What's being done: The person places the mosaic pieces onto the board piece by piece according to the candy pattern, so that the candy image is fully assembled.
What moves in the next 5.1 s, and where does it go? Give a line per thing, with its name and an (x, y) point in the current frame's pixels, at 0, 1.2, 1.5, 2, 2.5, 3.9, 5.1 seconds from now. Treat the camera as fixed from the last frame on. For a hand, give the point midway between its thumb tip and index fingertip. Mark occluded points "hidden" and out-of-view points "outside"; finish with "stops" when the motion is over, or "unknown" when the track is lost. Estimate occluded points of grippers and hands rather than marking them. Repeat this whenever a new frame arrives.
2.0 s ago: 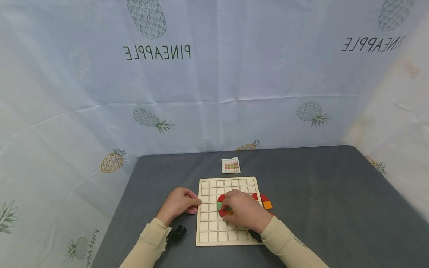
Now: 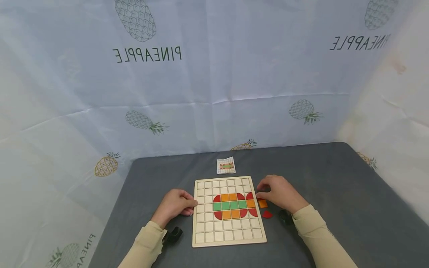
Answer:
red quarter-circle mosaic piece: hidden (261, 191) (256, 189) (219, 193) (206, 197) stops
right hand: (257, 197) (260, 197) (254, 195) (217, 198) (205, 202) (206, 202) (264, 206)

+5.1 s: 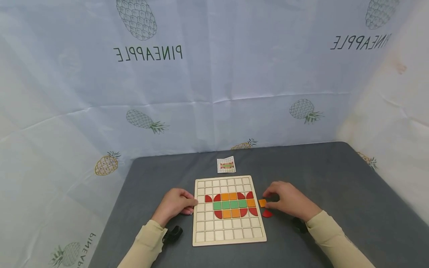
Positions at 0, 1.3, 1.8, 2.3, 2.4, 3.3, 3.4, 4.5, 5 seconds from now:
orange square mosaic piece: (263, 203) (234, 198) (212, 203) (208, 206) stops
red quarter-circle mosaic piece: (267, 214) (267, 214) (267, 214) (267, 214) (267, 214) hidden hidden (264, 208) (236, 204)
right hand: (264, 206) (237, 203) (214, 207) (209, 209) (209, 209) (257, 210) (263, 213) (264, 213) (235, 208)

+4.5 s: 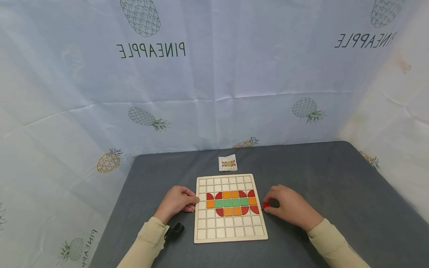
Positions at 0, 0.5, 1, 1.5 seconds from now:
red quarter-circle mosaic piece: (266, 206) (238, 202) (211, 210) (210, 211)
right hand: (266, 212) (237, 206) (210, 214) (208, 215)

